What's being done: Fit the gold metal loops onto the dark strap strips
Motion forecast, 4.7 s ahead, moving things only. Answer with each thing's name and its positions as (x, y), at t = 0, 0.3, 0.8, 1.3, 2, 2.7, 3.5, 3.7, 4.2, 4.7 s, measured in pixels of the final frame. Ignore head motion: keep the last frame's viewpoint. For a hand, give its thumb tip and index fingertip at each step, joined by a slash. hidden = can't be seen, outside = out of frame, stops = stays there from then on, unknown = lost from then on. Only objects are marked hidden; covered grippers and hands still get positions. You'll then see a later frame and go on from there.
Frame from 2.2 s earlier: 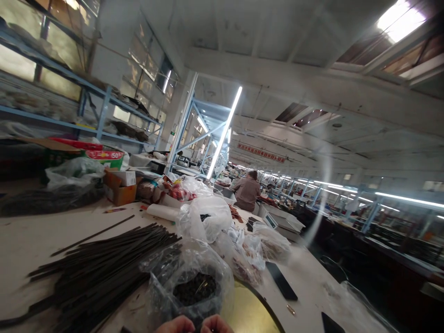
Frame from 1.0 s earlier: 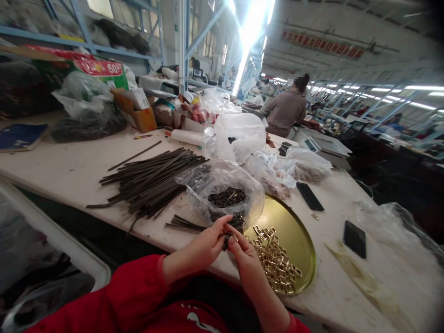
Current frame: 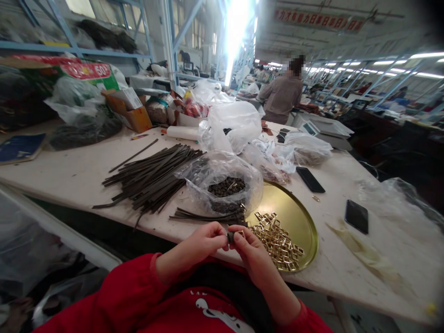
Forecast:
dark strap with gold buckle: (230, 238) (227, 238) (227, 239) (229, 251) (229, 250) (225, 253) (223, 263) (225, 257) (222, 208) (208, 211)
left hand: (228, 241)/(226, 244) (225, 243)/(223, 243) (225, 242)/(227, 240) (229, 254)/(228, 255) (235, 257)/(231, 260) (229, 257)/(225, 271) (218, 267)/(220, 277) (213, 261)/(215, 272) (216, 210)/(218, 211) (161, 164)/(160, 165)
right hand: (235, 234)/(230, 229) (229, 238)/(232, 238) (235, 235)/(239, 238) (232, 247)/(235, 250) (230, 251)/(222, 238) (238, 248)/(238, 255) (225, 269)/(220, 261) (225, 263)/(221, 257) (235, 209)/(235, 208) (234, 215)/(235, 207)

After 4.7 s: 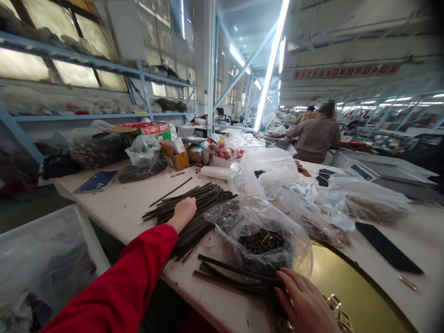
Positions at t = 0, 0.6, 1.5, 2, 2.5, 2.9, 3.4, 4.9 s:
dark strap strip: hidden hidden hidden (207, 201) (235, 170) (276, 320) outside (233, 267)
left hand: (196, 203)/(194, 204) (197, 215)/(195, 211) (193, 214)/(190, 213) (192, 203)/(191, 204) (235, 175)/(229, 178) outside outside (245, 258)/(250, 263)
right hand: (277, 288)/(277, 274) (274, 331)/(270, 313) outside/(262, 324) outside/(266, 321) outside/(268, 324) (327, 312)/(308, 303) outside (265, 239)/(266, 239)

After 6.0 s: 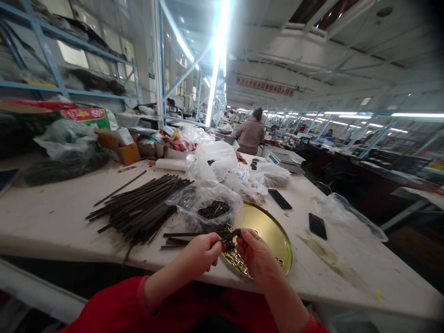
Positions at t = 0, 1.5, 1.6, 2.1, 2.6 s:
gold metal buckle loop: hidden (244, 230) (242, 233) (238, 253) (234, 256)
left hand: (224, 244)/(222, 256) (226, 245)/(226, 253) (224, 243)/(223, 250) (236, 250)/(233, 252) (233, 255)/(229, 261)
right hand: (243, 231)/(244, 234) (246, 231)/(247, 233) (244, 232)/(247, 232) (234, 256)/(236, 259) (237, 255)/(236, 253)

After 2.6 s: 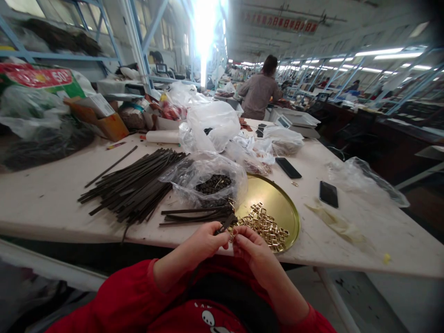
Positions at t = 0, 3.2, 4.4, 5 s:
gold metal buckle loop: (232, 237) (234, 227) (230, 232) (232, 231)
left hand: (231, 236)/(227, 243) (236, 228)/(238, 223) (226, 238)/(225, 240) (231, 235)/(230, 240)

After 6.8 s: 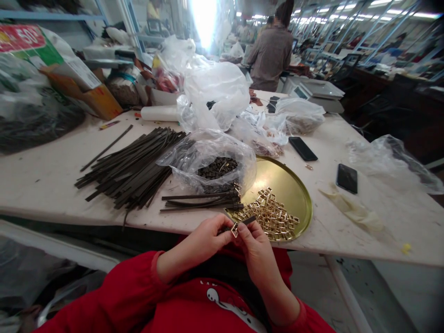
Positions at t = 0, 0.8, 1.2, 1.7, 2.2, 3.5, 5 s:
dark strap strip: (228, 229) (230, 247) (235, 243) (243, 243) (240, 241) (214, 216) (216, 192)
gold metal buckle loop: (234, 230) (233, 250) (238, 242) (240, 242) (240, 240) (217, 215) (218, 190)
left hand: (236, 233)/(234, 235) (236, 243)/(229, 244) (239, 245)/(234, 247) (242, 246)/(239, 247) (244, 249)/(242, 251) (216, 220)/(223, 203) (212, 190)/(216, 196)
right hand: (241, 225)/(239, 228) (238, 250)/(231, 244) (237, 254)/(240, 253) (246, 238)/(248, 238) (245, 241)/(248, 239) (220, 214)/(220, 219) (221, 194)/(221, 189)

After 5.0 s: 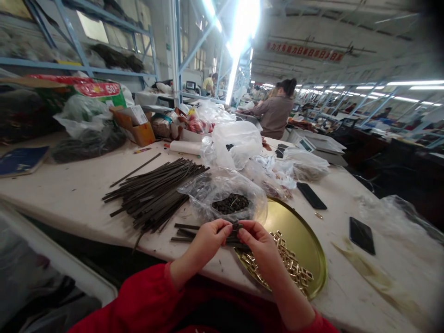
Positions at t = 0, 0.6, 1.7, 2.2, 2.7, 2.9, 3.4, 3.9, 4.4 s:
dark strap strip: (234, 228) (237, 242) (243, 275) (242, 288) (246, 311) (246, 317) (247, 328) (243, 318) (246, 313)
gold metal buckle loop: (237, 227) (240, 243) (248, 273) (258, 285) (260, 305) (260, 315) (266, 328) (259, 319) (257, 310)
left hand: (232, 226)/(233, 232) (235, 245)/(240, 233) (243, 280)/(237, 278) (245, 292)/(245, 291) (243, 311)/(237, 327) (244, 315)/outside (246, 332)/outside (240, 325)/outside (247, 319)/(238, 330)
right hand: (239, 231)/(239, 226) (245, 246)/(240, 242) (250, 270)/(248, 269) (249, 281)/(248, 285) (252, 305)/(250, 311) (250, 313)/(248, 317) (254, 324)/(245, 314) (249, 318)/(240, 303) (252, 309)/(241, 294)

